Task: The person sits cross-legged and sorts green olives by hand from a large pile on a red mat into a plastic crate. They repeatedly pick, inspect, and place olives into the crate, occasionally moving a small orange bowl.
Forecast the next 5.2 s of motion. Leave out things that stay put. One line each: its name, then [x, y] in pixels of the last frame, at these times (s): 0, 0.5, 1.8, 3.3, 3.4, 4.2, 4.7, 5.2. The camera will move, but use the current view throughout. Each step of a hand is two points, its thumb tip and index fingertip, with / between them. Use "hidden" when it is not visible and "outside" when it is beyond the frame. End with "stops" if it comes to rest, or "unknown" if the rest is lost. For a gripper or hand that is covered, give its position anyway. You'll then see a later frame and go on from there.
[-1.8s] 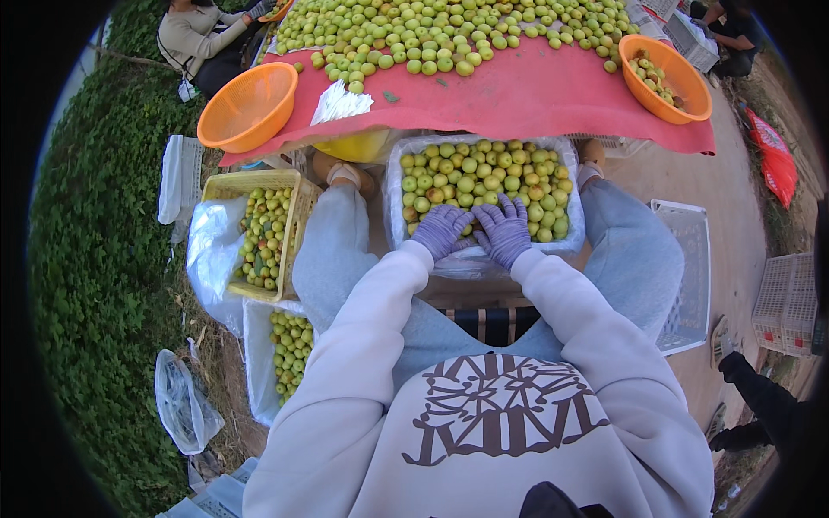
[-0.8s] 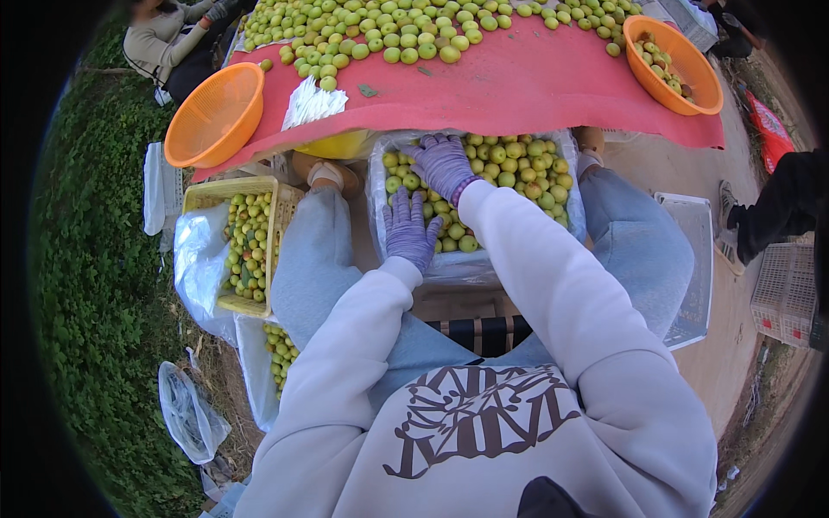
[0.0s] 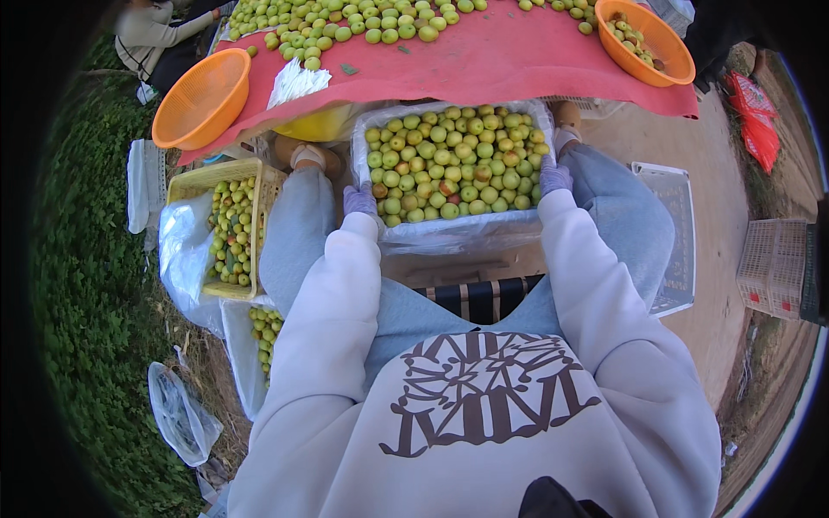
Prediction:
left hand: [368, 180]/[357, 189] [344, 186]/[333, 189] [485, 170]/[480, 139] [474, 221]/[470, 185] [476, 221]/[472, 184] [416, 225]/[384, 191] [387, 200]/[365, 180] [365, 197]/[360, 189]
right hand: [543, 155]/[558, 169] [522, 155]/[545, 155] [495, 154]/[495, 122] [484, 172]/[486, 147] [482, 163]/[484, 139] [386, 136]/[390, 112] [384, 135]/[384, 111] [404, 192]/[400, 169]

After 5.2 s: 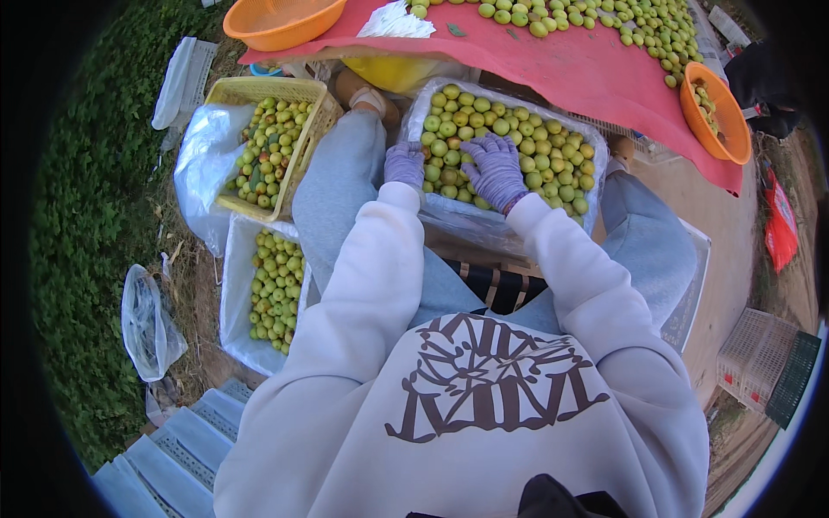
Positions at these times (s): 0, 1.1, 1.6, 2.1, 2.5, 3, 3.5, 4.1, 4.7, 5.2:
left hand: [418, 157]/[416, 147] [428, 154]/[407, 140] [441, 160]/[420, 134] [481, 189]/[479, 153] [492, 173]/[490, 142] [506, 190]/[510, 174] [500, 189]/[502, 160] [509, 196]/[512, 165] [424, 118]/[419, 111] [423, 136]/[418, 128]
right hand: [464, 164]/[465, 142] [433, 192]/[433, 156] [556, 177]/[570, 162] [550, 179]/[555, 172] [519, 184]/[535, 173] [533, 181]/[545, 170] [548, 191]/[554, 182] [543, 189]/[554, 173] [554, 179]/[561, 166] [495, 150]/[501, 134]

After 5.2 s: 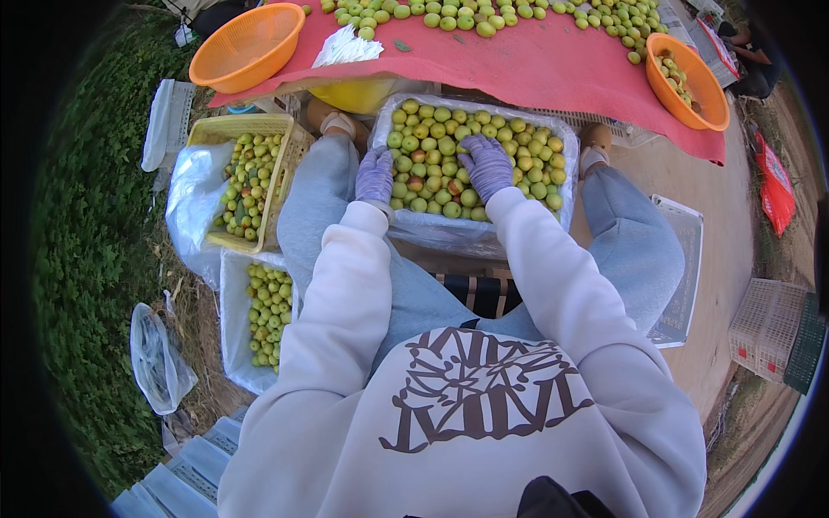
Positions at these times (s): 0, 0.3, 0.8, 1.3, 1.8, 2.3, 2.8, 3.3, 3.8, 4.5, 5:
left hand: [388, 154]/[384, 147] [383, 155]/[374, 149] [389, 157]/[375, 150] [389, 156]/[374, 151] [390, 156]/[374, 151] [391, 157]/[372, 152] [388, 157]/[374, 151] [375, 156]/[371, 150] [375, 167]/[372, 160] [397, 200]/[380, 190] [393, 200]/[376, 188]
right hand: [462, 157]/[466, 141] [464, 159]/[466, 144] [464, 165]/[470, 147] [461, 174]/[453, 150] [529, 151]/[532, 135] [499, 138]/[508, 120] [461, 119]/[463, 110] [474, 178]/[474, 154] [487, 199]/[482, 180] [428, 210]/[428, 190] [427, 206]/[429, 188]

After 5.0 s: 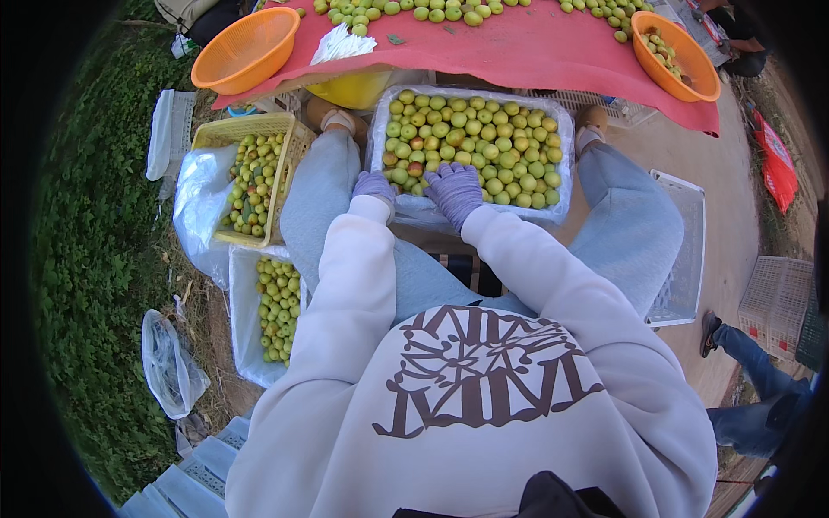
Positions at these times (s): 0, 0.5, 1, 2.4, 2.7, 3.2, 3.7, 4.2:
left hand: [395, 189]/[378, 179] [438, 187]/[428, 150] [450, 185]/[446, 153] [484, 183]/[470, 155] [481, 187]/[464, 165] [484, 187]/[471, 162] [481, 178]/[463, 150] [481, 182]/[469, 166]
right hand: [428, 192]/[430, 175] [520, 153]/[522, 142] [477, 180]/[480, 161] [494, 152]/[494, 146] [487, 160]/[481, 149] [489, 164]/[487, 149] [495, 159]/[493, 150] [494, 165]/[497, 158]

